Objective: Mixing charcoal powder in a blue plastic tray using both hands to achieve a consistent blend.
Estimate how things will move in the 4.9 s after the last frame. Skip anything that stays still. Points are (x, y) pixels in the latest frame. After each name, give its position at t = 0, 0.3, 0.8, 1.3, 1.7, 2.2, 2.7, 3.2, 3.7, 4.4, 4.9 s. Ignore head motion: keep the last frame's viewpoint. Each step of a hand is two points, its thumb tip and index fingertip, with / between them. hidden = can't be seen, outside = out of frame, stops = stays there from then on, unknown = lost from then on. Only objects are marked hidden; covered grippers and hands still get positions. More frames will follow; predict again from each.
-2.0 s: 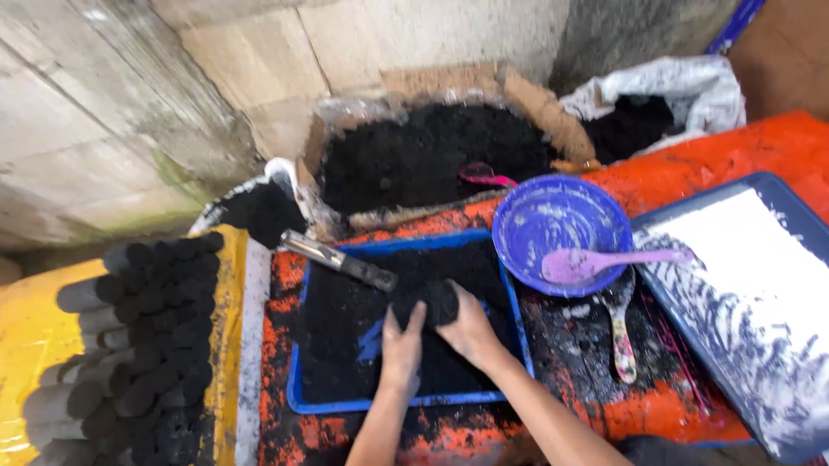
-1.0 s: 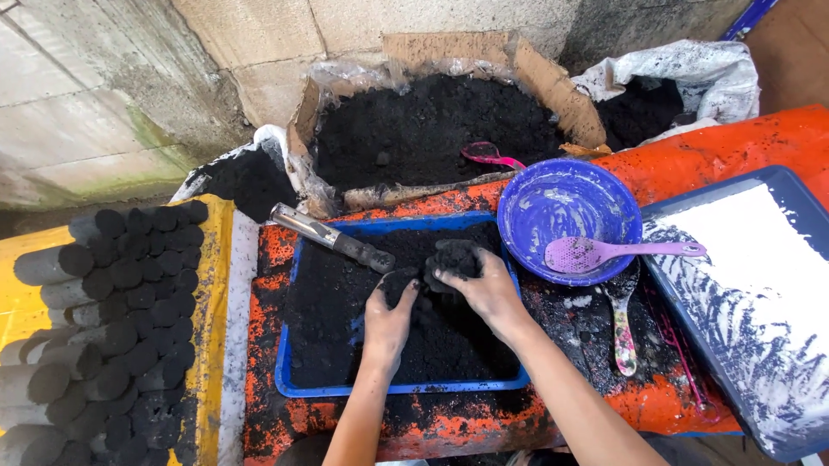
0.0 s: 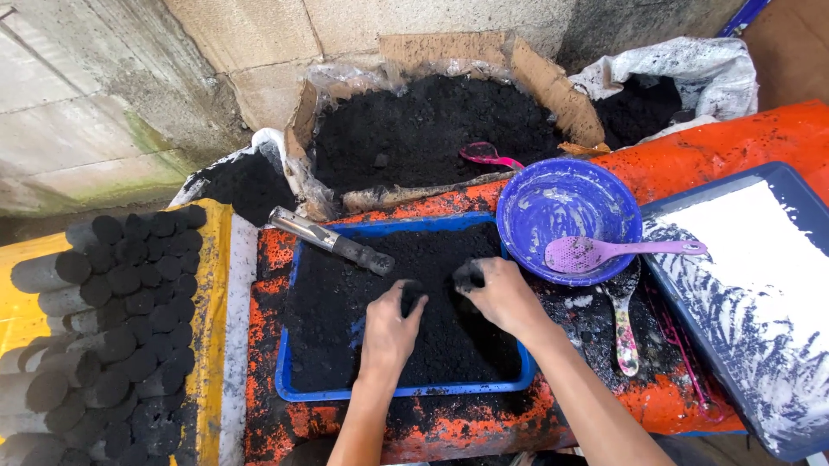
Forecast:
left hand: (424, 293)/(419, 289) (426, 296)/(411, 288) (426, 280)/(413, 273) (402, 285)/(393, 292) (396, 263)/(376, 298) (405, 278)/(406, 286) (441, 304)/(417, 280) (415, 271)/(395, 279) (404, 282)/(404, 290) (404, 275)/(414, 301) (455, 300)/(422, 283)
right hand: (453, 287)/(457, 279) (442, 334)/(451, 276) (438, 333)/(433, 278) (429, 291)/(438, 263) (439, 264)/(443, 261) (447, 271)/(451, 262) (438, 362)/(441, 273) (421, 293)/(427, 273) (433, 282)/(440, 263) (445, 274)/(448, 278) (432, 351)/(433, 287)

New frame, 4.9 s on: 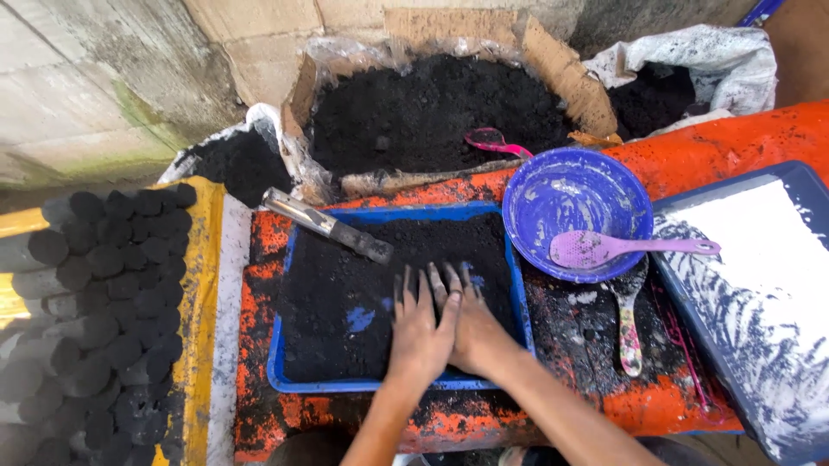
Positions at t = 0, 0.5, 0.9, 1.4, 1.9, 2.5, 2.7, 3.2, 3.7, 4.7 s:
left hand: (458, 293)/(423, 273) (407, 265)/(393, 284) (415, 269)/(419, 272) (419, 274)/(425, 272) (444, 288)/(418, 255) (420, 274)/(417, 260) (402, 257)/(394, 262) (424, 285)/(408, 262) (427, 274)/(422, 265) (419, 272)/(412, 287)
right hand: (432, 344)/(435, 277) (426, 269)/(432, 278) (446, 268)/(451, 262) (449, 264)/(452, 256) (453, 380)/(454, 275) (435, 303)/(420, 269) (429, 284)/(430, 265) (465, 321)/(444, 253) (433, 335)/(435, 276) (446, 266)/(455, 252)

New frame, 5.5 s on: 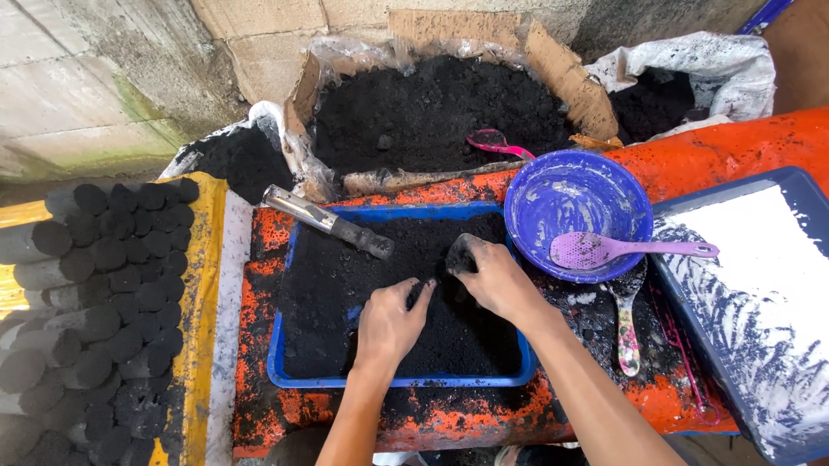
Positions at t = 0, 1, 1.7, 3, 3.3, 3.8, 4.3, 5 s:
left hand: (423, 282)/(418, 293) (438, 307)/(428, 273) (381, 280)/(369, 262) (382, 274)/(369, 263) (425, 265)/(423, 256) (424, 262)/(421, 252) (417, 258)/(415, 266) (422, 270)/(411, 276)
right hand: (451, 273)/(453, 245) (454, 312)/(446, 255) (453, 296)/(451, 275) (452, 301)/(446, 276) (435, 278)/(432, 246) (452, 278)/(444, 265) (450, 310)/(451, 291) (486, 335)/(492, 325)

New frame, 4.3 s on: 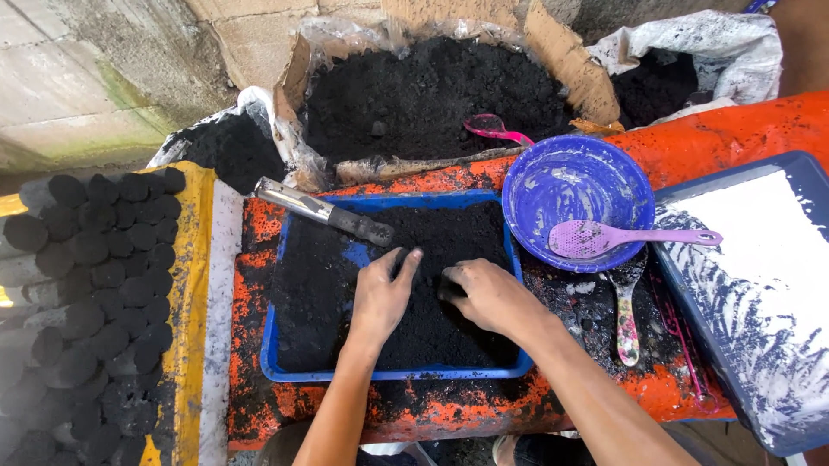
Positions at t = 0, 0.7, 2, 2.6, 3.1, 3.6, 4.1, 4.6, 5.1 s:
left hand: (412, 248)/(410, 255) (416, 260)/(406, 266) (357, 288)/(348, 268) (360, 321)/(352, 315) (403, 273)/(394, 293) (417, 282)/(404, 277) (421, 292)/(409, 278) (425, 305)/(420, 271) (424, 282)/(415, 281)
right hand: (446, 300)/(447, 281) (482, 326)/(489, 316) (442, 295)/(449, 298) (456, 297)/(464, 297) (440, 294)/(435, 264) (444, 267)/(443, 240) (454, 298)/(455, 282) (444, 302)/(439, 274) (443, 277)/(442, 269)

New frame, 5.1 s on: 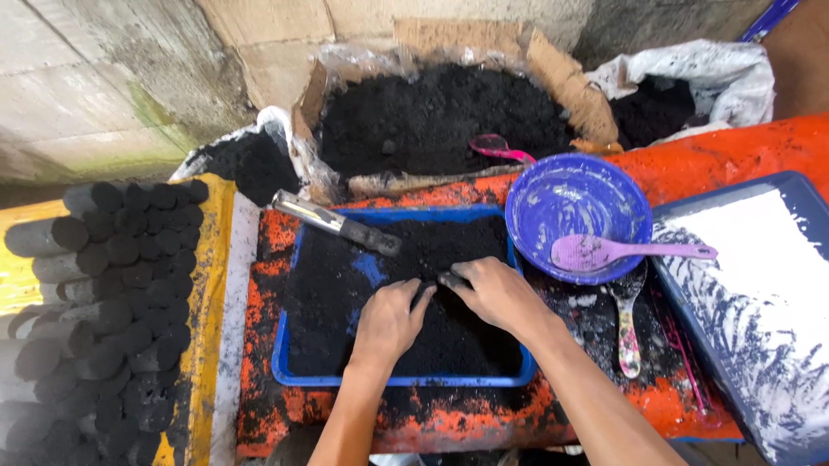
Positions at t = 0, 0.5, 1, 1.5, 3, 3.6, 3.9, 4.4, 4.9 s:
left hand: (431, 290)/(423, 290) (447, 314)/(407, 285) (422, 274)/(416, 262) (426, 271)/(427, 282) (430, 270)/(420, 258) (430, 269)/(420, 254) (427, 269)/(404, 302) (429, 276)/(430, 277) (437, 280)/(426, 255)
right hand: (450, 286)/(449, 280) (432, 349)/(447, 265) (440, 278)/(433, 267) (458, 285)/(458, 272) (452, 316)/(438, 260) (452, 276)/(443, 243) (449, 276)/(461, 282) (456, 288)/(454, 284) (456, 298)/(453, 257)

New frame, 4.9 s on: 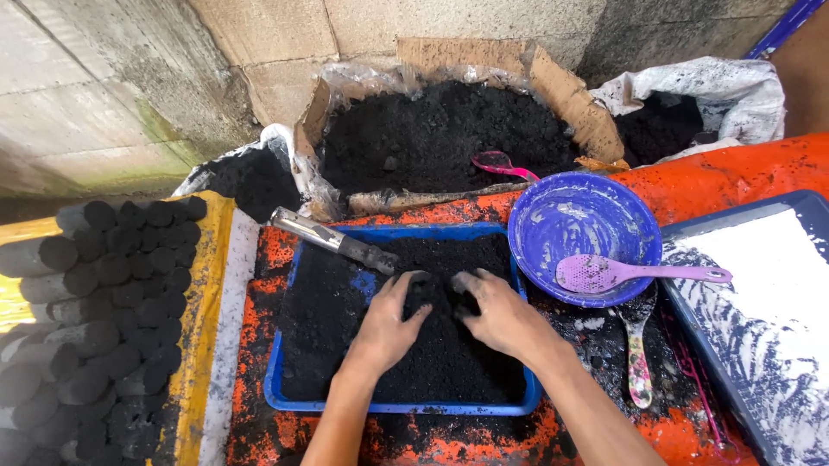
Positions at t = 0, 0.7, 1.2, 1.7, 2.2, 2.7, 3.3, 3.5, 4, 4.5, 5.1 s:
left hand: (434, 300)/(424, 274) (468, 342)/(445, 276) (443, 306)/(436, 310) (443, 304)/(412, 273) (424, 283)/(404, 274) (418, 292)/(411, 301) (413, 284)/(413, 268) (421, 295)/(411, 297) (457, 308)/(405, 287) (422, 270)/(414, 280) (431, 282)/(418, 284)
right hand: (455, 319)/(452, 276) (468, 308)/(458, 279) (463, 320)/(465, 276) (427, 314)/(433, 270) (447, 307)/(438, 288) (448, 303)/(455, 295) (449, 293)/(452, 281) (460, 289)/(459, 273) (432, 349)/(449, 270) (451, 300)/(453, 273) (454, 306)/(467, 305)

